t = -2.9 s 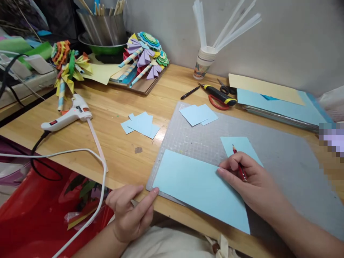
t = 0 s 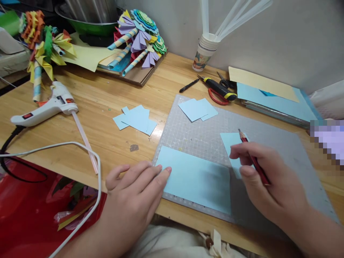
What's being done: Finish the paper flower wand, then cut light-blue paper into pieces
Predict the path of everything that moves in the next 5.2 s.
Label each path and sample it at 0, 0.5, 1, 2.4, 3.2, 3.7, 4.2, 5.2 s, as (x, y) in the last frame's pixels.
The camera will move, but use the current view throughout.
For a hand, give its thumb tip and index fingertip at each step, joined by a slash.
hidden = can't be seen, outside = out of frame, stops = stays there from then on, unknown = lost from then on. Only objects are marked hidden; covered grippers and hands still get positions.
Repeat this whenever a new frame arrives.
red and black pencil: (254, 158) (178, 136) (178, 148) (190, 129) (208, 211) (206, 209) (207, 208) (229, 159)
left hand: (160, 182)/(170, 174) (165, 182)/(168, 174) (161, 181)/(168, 174) (165, 179)/(168, 177) (172, 182)/(166, 178) (173, 182)/(166, 177) (172, 181)/(165, 178) (159, 195)/(167, 193)
right hand: (238, 166)/(227, 152) (167, 138)/(166, 143) (167, 154)/(168, 154) (181, 129)/(182, 132) (193, 209)/(199, 213) (193, 206)/(200, 214) (194, 206)/(200, 212) (213, 161)/(214, 158)

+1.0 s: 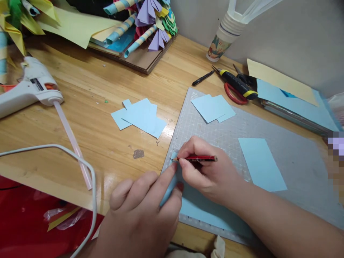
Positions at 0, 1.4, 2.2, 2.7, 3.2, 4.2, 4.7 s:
long light-blue paper strip: (202, 206) (202, 206) (202, 206) (202, 206) (202, 206) (215, 197) (229, 201)
red and black pencil: (196, 158) (219, 137) (237, 245) (234, 240) (235, 240) (262, 176) (280, 182)
left hand: (175, 201)/(181, 189) (180, 198)/(182, 194) (187, 200)/(179, 193) (187, 200)/(179, 193) (186, 198)/(178, 194) (172, 219)/(183, 218) (177, 215)/(163, 176)
right hand: (181, 164)/(183, 165) (207, 136)/(207, 140) (215, 236)/(228, 250) (214, 232)/(228, 250) (215, 233)/(228, 247) (240, 177)/(241, 173) (247, 188)/(266, 188)

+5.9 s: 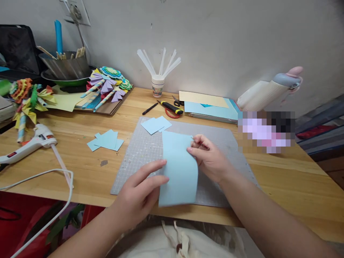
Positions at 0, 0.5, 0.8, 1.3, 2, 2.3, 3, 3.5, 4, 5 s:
long light-blue paper strip: (179, 168) (225, 156) (222, 154) stops
medium light-blue paper rectangle: (190, 151) (191, 151) (191, 152) (156, 195) (145, 176) (144, 177) (135, 181) (139, 170) (144, 180) (142, 178)
red and black pencil: (197, 144) (231, 137) (229, 136) (208, 145) (168, 164) (168, 165) (165, 159) (170, 157) (161, 156) (162, 155)
left hand: (152, 183)/(167, 180) (189, 150)/(180, 134) (186, 145)/(183, 142) (136, 181)/(138, 186) (116, 206)/(124, 194) (116, 208)/(124, 192) (130, 178)/(135, 160) (122, 179)/(113, 156) (112, 208)/(120, 202) (112, 204)/(122, 194)
right hand: (189, 145)/(197, 143) (223, 142)/(229, 140) (221, 138)/(228, 136) (176, 152)/(177, 163) (154, 170)/(165, 168) (154, 169)/(165, 167) (154, 166)/(161, 164) (156, 162)/(168, 160) (152, 168)/(159, 163) (151, 162)/(161, 159)

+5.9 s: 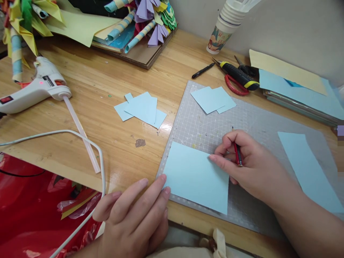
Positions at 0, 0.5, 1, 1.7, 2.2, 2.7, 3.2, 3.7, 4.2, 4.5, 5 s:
red and black pencil: (236, 150) (236, 151) (238, 154) (238, 154) (238, 154) (237, 154) (237, 154) (237, 153) (238, 154) (237, 149) (192, 135)
left hand: (162, 203)/(170, 193) (162, 203)/(169, 192) (166, 205)/(176, 190) (161, 206)/(172, 190) (161, 205)/(172, 191) (162, 206)/(174, 190) (171, 207)/(175, 191) (172, 203)/(178, 187) (174, 202)/(180, 186) (181, 192)/(181, 177) (181, 191)/(178, 176)
right hand: (210, 155)/(222, 153) (212, 157)/(223, 156) (213, 159)/(221, 158) (214, 159)/(221, 158) (213, 159)/(221, 158) (213, 159)/(220, 158) (214, 159)/(222, 157) (215, 159)/(221, 158) (216, 157)/(222, 157) (225, 141)/(206, 136) (177, 145)/(176, 144)

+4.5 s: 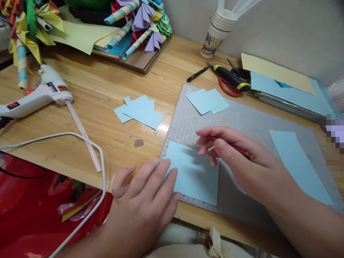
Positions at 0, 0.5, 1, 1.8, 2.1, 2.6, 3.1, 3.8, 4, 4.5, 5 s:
red and black pencil: (226, 145) (186, 135) (187, 141) (187, 142) (196, 130) (228, 193) (223, 210) (222, 210) (224, 206) (266, 170) (218, 149)
left hand: (177, 187)/(177, 174) (177, 187)/(175, 174) (177, 186)/(175, 173) (177, 187)/(175, 175) (178, 186)/(175, 175) (185, 183)/(174, 180) (185, 183)/(174, 177) (185, 183)/(174, 178) (184, 183)/(175, 177) (174, 192)/(182, 185) (182, 210)/(193, 200)
right hand: (214, 139)/(199, 135) (173, 144)/(172, 143) (175, 147)/(176, 149) (174, 147)/(175, 150) (181, 133)/(184, 137) (210, 194)/(211, 198) (207, 206)/(209, 213) (204, 208)/(209, 218) (205, 205)/(209, 213) (246, 163)/(232, 163) (202, 162)/(212, 152)

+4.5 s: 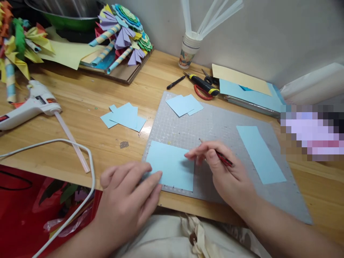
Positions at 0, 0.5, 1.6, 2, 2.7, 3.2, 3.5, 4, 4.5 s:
medium light-blue paper rectangle: (170, 166) (170, 167) (205, 155) (246, 128) (213, 138) (208, 136) (221, 118) (262, 110) (200, 132)
red and black pencil: (218, 155) (189, 144) (222, 134) (297, 123) (237, 150) (215, 157) (267, 130) (318, 138) (232, 143)
left hand: (155, 183)/(161, 176) (161, 197)/(171, 188) (181, 163)/(160, 135) (212, 129)/(212, 132) (201, 134)/(189, 138) (198, 132)/(190, 136) (213, 121)/(206, 123) (205, 125)/(198, 99) (189, 149)/(193, 150)
right hand: (206, 152)/(197, 153) (178, 156)/(185, 147) (211, 150)/(217, 135) (261, 129)/(291, 125) (226, 157)/(233, 161) (219, 167)/(216, 169) (244, 130)/(264, 129) (260, 134)/(287, 141) (221, 153)/(227, 154)

